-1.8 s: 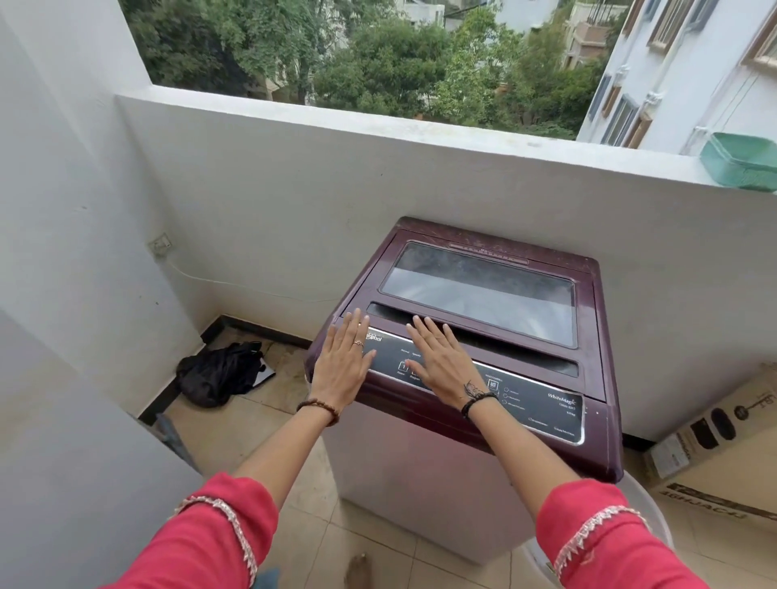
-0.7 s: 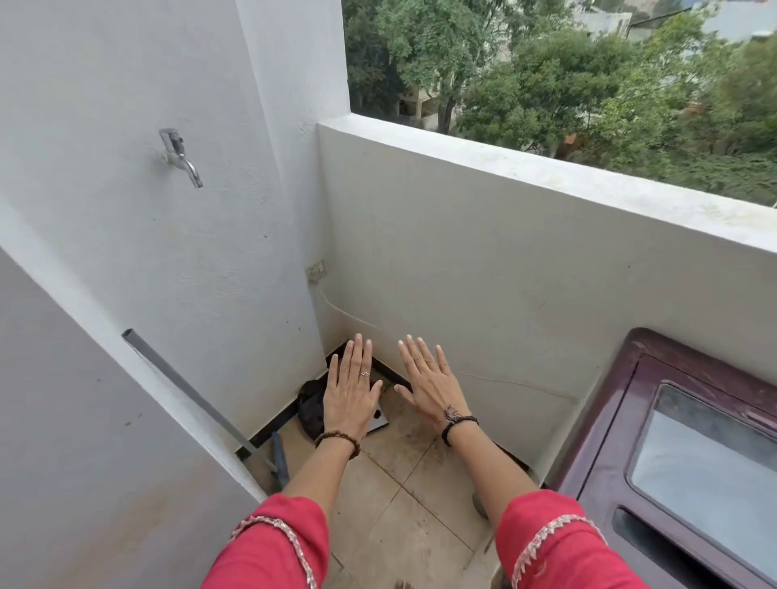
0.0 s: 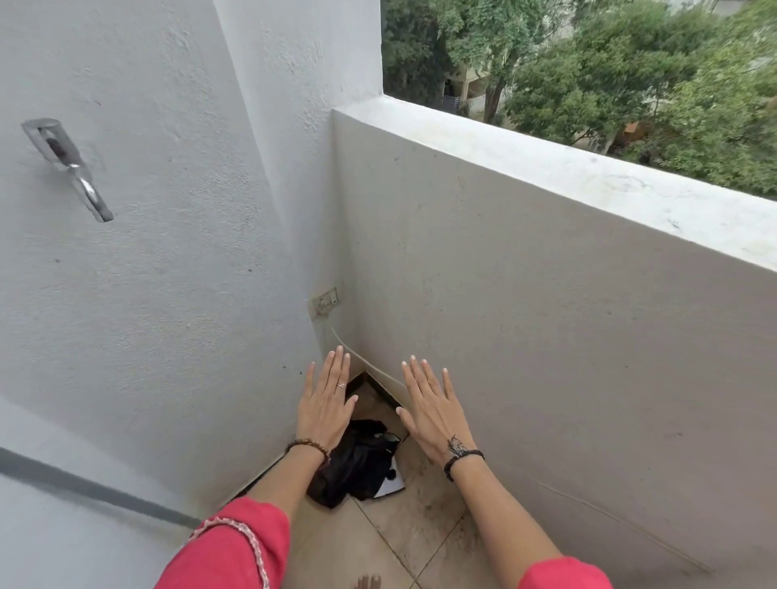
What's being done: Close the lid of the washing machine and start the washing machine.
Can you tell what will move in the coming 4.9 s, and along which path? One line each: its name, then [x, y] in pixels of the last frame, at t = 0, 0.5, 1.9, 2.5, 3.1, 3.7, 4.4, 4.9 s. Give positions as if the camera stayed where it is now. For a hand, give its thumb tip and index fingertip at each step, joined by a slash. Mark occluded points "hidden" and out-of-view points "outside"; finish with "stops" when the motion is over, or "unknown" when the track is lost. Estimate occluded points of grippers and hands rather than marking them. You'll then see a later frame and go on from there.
left hand: [357, 393]/[339, 344] [341, 336]/[340, 311] [328, 331]/[329, 307] [359, 398]/[356, 356] outside/[546, 530] unknown
right hand: [398, 400]/[405, 357] [362, 346]/[360, 320] [350, 333]/[340, 307] [388, 382]/[383, 345] outside/[642, 520] unknown

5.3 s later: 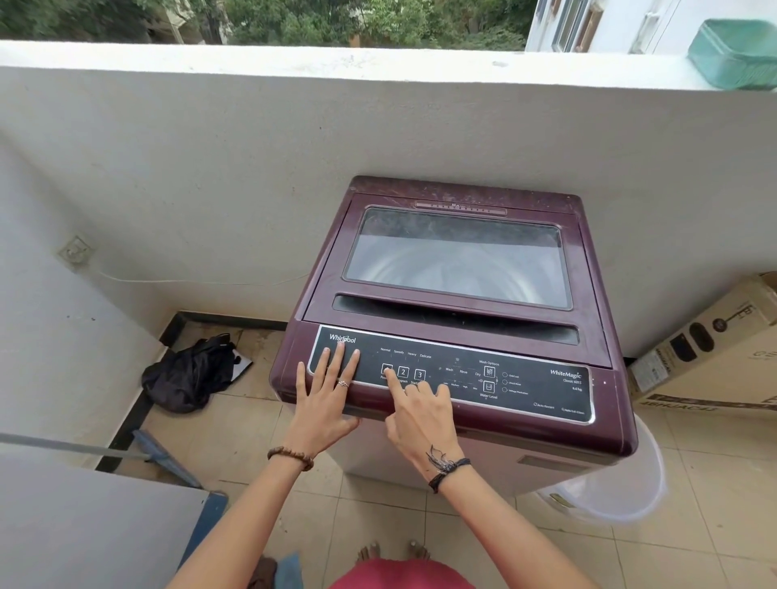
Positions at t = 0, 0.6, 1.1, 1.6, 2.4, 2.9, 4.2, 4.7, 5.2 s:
left hand: [357, 414]/[350, 349] [385, 414]/[371, 346] [385, 415]/[372, 348] [381, 411]/[372, 347] [348, 413]/[361, 363] [347, 421]/[361, 365] [354, 387]/[362, 382] [361, 384]/[364, 382] [380, 393]/[375, 350]
right hand: [394, 420]/[393, 373] [431, 435]/[433, 382] [424, 410]/[418, 362] [431, 408]/[424, 363] [442, 447]/[443, 432] [439, 419]/[427, 365] [444, 415]/[424, 367] [441, 419]/[428, 368] [490, 416]/[481, 380]

